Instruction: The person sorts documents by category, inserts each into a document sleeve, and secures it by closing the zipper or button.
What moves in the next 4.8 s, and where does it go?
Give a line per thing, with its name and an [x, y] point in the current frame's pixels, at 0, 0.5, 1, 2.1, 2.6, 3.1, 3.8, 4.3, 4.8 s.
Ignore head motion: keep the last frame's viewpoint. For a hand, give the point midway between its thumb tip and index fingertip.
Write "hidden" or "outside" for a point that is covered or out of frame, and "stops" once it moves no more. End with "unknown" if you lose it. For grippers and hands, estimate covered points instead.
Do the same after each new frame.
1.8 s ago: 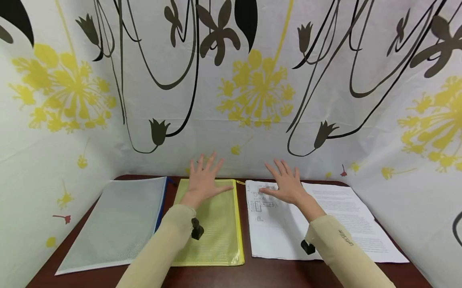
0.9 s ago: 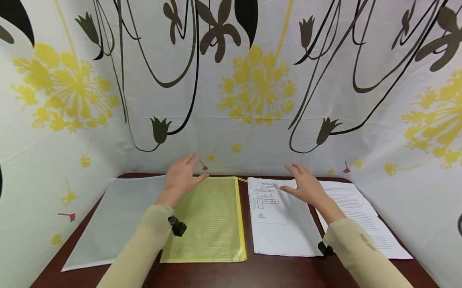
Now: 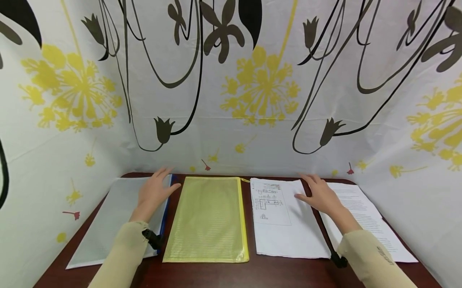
paper stack with printed diagram: [287, 218] [287, 218] [287, 218] [286, 216] [289, 208] [287, 198] [250, 201] [231, 206] [212, 215]
left hand: [180, 178] [171, 189] [168, 196] [166, 205] [164, 203] [162, 201] [162, 201] [164, 201] [166, 200]
right hand: [302, 186] [307, 189] [311, 193] [315, 211] [320, 203] [316, 196] [277, 193] [259, 195] [241, 200]

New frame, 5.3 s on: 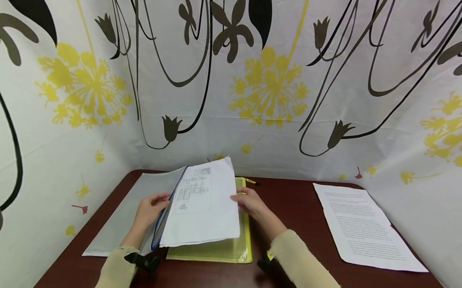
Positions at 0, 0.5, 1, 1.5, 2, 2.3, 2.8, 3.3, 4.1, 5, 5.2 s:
paper stack with printed diagram: [204, 204] [199, 204] [198, 202] [194, 200] [187, 203] [182, 205] [180, 206] [175, 206] [167, 208] [155, 210] [152, 210]
right hand: [235, 195] [232, 195] [230, 193] [227, 190] [220, 193] [217, 195] [214, 193] [208, 194] [201, 196] [192, 196] [190, 197]

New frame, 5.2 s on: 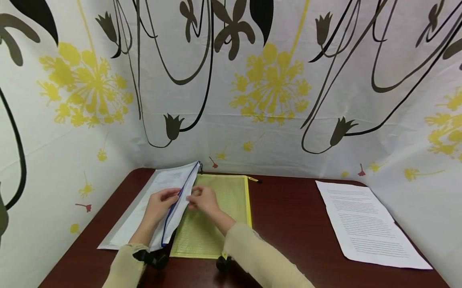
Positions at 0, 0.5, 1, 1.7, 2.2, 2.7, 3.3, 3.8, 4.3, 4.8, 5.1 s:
clear document sleeve with blue zipper: [143, 207] [144, 208] [144, 209] [144, 209] [144, 208] [144, 209] [145, 209] [153, 210] [159, 210] stops
left hand: [182, 193] [183, 192] [184, 193] [183, 192] [183, 192] [182, 193] [184, 194] [190, 197] [195, 201] [199, 204] [199, 200]
right hand: [192, 195] [189, 198] [189, 198] [193, 193] [201, 183] [209, 167] [210, 168] [214, 172] [215, 177] stops

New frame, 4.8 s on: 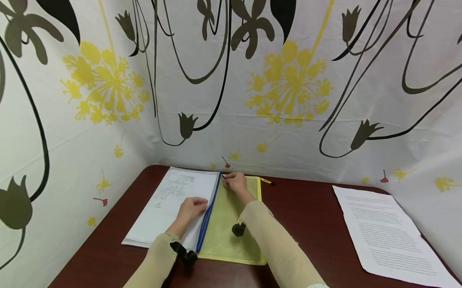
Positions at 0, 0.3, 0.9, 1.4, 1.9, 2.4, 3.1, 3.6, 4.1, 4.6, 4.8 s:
left hand: [211, 204] [211, 201] [221, 174] [220, 180] stops
right hand: [229, 180] [230, 180] [228, 181] [229, 182] [229, 186] [234, 185] [233, 190] [232, 195] [232, 201] [231, 208] [230, 211]

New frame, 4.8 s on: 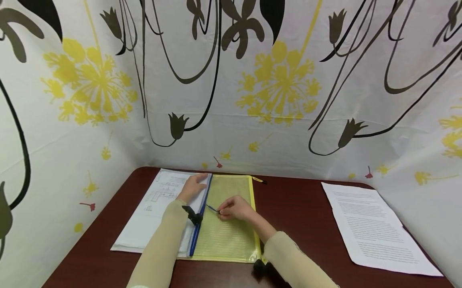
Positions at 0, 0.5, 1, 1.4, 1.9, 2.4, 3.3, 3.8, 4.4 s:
clear document sleeve with blue zipper: [162, 210] [162, 210] [162, 210] [162, 211] [162, 210] [163, 211] [146, 213] [140, 215] [138, 215]
paper stack with printed diagram: [162, 209] [162, 209] [162, 209] [162, 210] [162, 210] [163, 211] [146, 212] [139, 213] [137, 214]
right hand: [223, 211] [222, 222] [222, 233] [221, 241] [218, 256] [214, 270] [287, 231] [346, 220] [390, 217]

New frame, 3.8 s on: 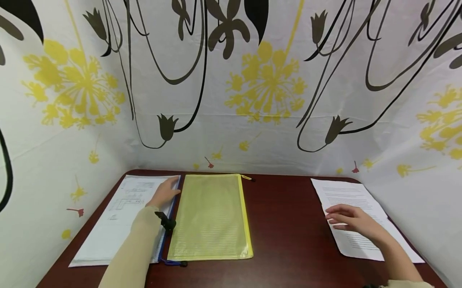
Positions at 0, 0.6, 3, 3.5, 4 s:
white printed text document: [360, 218] [360, 218] hidden hidden [330, 212]
left hand: [183, 183] [189, 176] [248, 208] [246, 207] [243, 206]
right hand: [333, 214] [374, 210] unknown

